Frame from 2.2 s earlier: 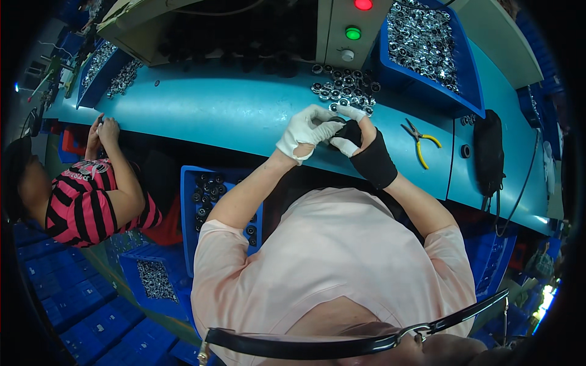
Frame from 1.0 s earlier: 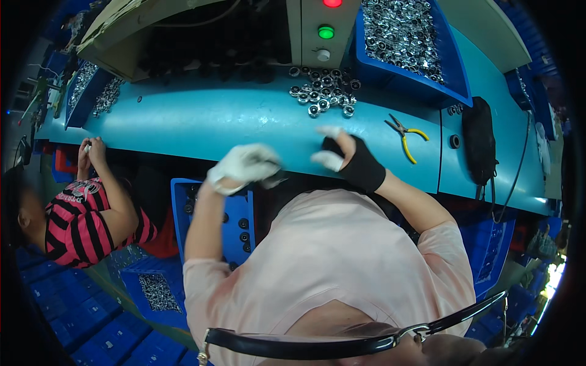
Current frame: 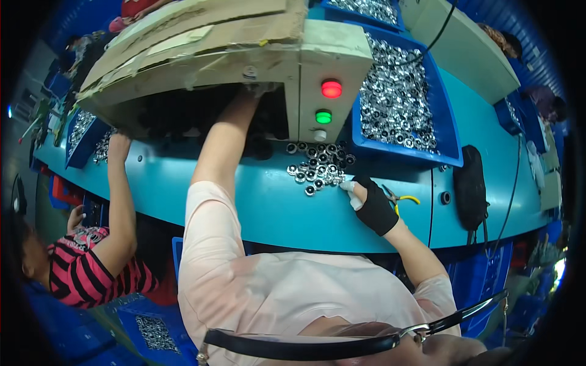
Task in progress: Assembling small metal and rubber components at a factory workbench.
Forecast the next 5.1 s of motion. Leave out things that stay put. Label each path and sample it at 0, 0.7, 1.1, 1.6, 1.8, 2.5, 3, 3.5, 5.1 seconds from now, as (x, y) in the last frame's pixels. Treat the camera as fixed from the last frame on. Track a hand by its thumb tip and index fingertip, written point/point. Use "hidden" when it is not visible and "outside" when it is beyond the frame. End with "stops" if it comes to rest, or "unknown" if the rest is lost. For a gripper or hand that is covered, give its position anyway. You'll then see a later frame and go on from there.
small chrome hub: hidden hidden hidden hidden hidden hidden hidden (315, 181) (331, 187)
left hand: (283, 69)/(288, 55) (246, 94)/(239, 77) (272, 62)/(264, 50) (265, 64)/(258, 54) (265, 64)/(259, 55) unknown
right hand: (353, 199)/(344, 189) (357, 194)/(349, 184) (355, 195)/(355, 183) (344, 196)/(338, 182) (344, 199)/(339, 182) (348, 204)/(344, 191) (344, 192)/(343, 176) (313, 191)/(312, 174) (328, 197)/(330, 178)

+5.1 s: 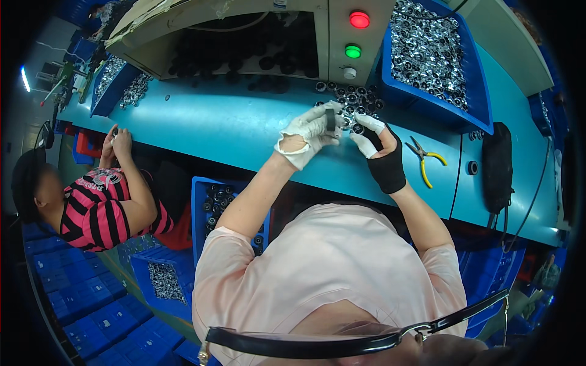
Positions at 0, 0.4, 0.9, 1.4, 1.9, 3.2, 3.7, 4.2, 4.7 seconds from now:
black rubber ring: (331, 120) (334, 131) (335, 130) (355, 133) (357, 130) (351, 143) (350, 140) (347, 149) (361, 143)
small chrome hub: (357, 129) (362, 132) (362, 133) (371, 128) (366, 131) hidden hidden hidden hidden
left hand: (332, 122)/(336, 107) (330, 130)/(351, 118) (331, 125)/(355, 119) (351, 134)/(351, 121) (355, 133)/(357, 122) (348, 146)/(349, 139) (338, 137)/(343, 133) (349, 154)/(348, 144) (350, 139)/(353, 131)
right hand: (353, 139)/(356, 119) (359, 142)/(361, 123) (359, 144)/(361, 125) (367, 139)/(373, 118) (364, 142)/(366, 124) (347, 157)/(355, 144) (345, 149)/(346, 134) (347, 163)/(352, 141) (357, 152)/(358, 129)

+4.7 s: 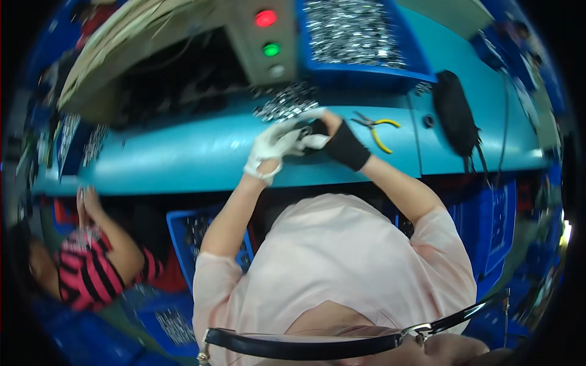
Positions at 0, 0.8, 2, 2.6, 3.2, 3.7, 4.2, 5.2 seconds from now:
black rubber ring: (307, 133) (293, 134) (297, 136) (296, 140) (250, 191) hidden hidden hidden
left hand: (295, 132)/(297, 124) (283, 135)/(285, 128) (288, 132)/(291, 128) (287, 140)/(289, 132) (249, 185)/(252, 179) (211, 146)/(215, 140) (224, 44)/(220, 33) (239, 103)/(249, 108)
right hand: (305, 142)/(300, 121) (294, 142)/(294, 135) (299, 144)/(298, 136) (294, 146)/(292, 128) (305, 152)/(296, 134) (321, 118)/(319, 104) (320, 122)/(314, 106) (309, 125)/(305, 106)

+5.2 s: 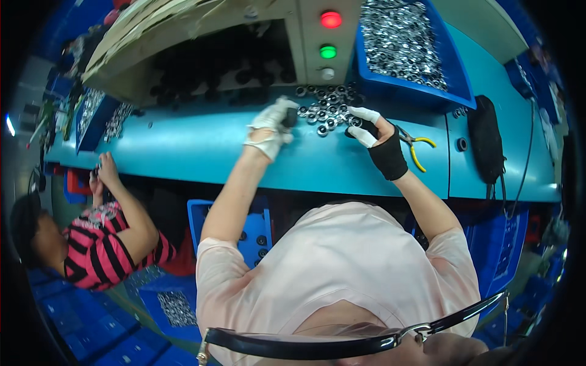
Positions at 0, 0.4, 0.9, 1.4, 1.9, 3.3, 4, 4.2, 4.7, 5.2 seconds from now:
black rubber ring: (289, 117) (326, 136) (333, 135) (326, 139) (334, 139) (333, 143) (332, 139) (330, 140) (332, 138) (295, 163)
small chrome hub: (355, 122) (342, 138) (347, 136) (342, 136) (340, 140) hidden (333, 140) (333, 140) (332, 139) hidden
left hand: (282, 100)/(292, 106) (315, 126)/(322, 125) (322, 133)/(324, 123) (323, 136)/(324, 122) (331, 141)/(333, 126) (328, 142)/(327, 137) (326, 136)/(326, 131) (333, 142)/(329, 134) (326, 136)/(328, 132) (297, 165)/(293, 159)
right hand: (352, 133)/(350, 113) (340, 147)/(337, 130) (345, 146)/(343, 129) (339, 145)/(337, 127) (336, 150)/(334, 131) (329, 155)/(334, 140) (334, 152)/(332, 135) (332, 156)/(331, 136) (330, 148)/(331, 126) (337, 154)/(335, 131)

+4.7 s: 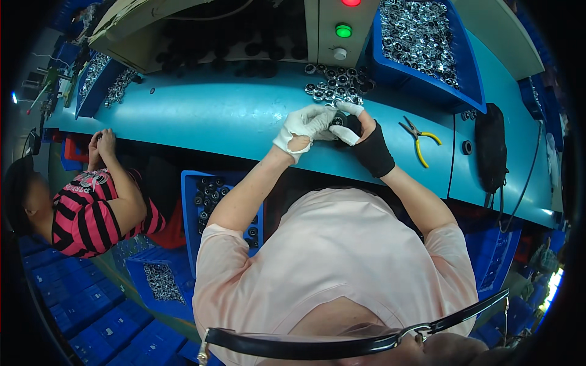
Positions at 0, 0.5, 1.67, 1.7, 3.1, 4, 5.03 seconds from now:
black rubber ring: (337, 121) (297, 141) hidden hidden hidden hidden hidden
left hand: (331, 118)/(334, 114) (297, 143)/(294, 137) (267, 15)/(266, 9) (268, 14)/(267, 7) (328, 110)/(329, 107) (322, 100)/(335, 108) (347, 134)/(344, 123)
right hand: (334, 130)/(338, 109) (341, 137)/(341, 113) (356, 132)/(359, 122) (357, 133)/(358, 122) (354, 127)/(358, 107) (352, 129)/(354, 111) (343, 138)/(346, 124)

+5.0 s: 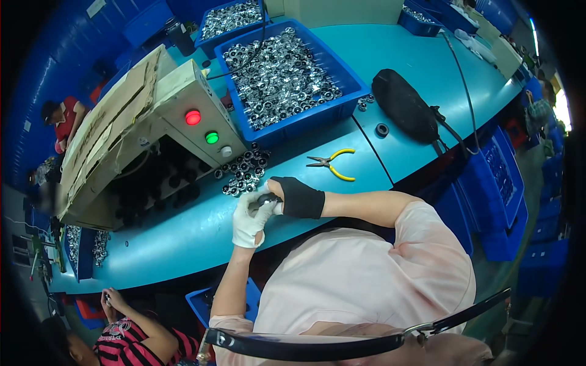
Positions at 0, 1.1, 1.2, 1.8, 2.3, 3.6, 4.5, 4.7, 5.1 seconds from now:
left hand: (271, 204)/(265, 197) (266, 206)/(262, 200) (267, 206)/(263, 201) (265, 202)/(259, 200) (260, 203)/(258, 196) (254, 202)/(257, 199) (262, 202)/(261, 196) (260, 205)/(259, 199) (251, 204)/(249, 197)
right hand: (273, 208)/(267, 196) (271, 210)/(258, 196) (273, 208)/(257, 196) (272, 210)/(255, 192) (272, 209)/(257, 193) (265, 216)/(259, 196) (269, 216)/(262, 195) (268, 220)/(263, 200) (259, 218)/(256, 202)

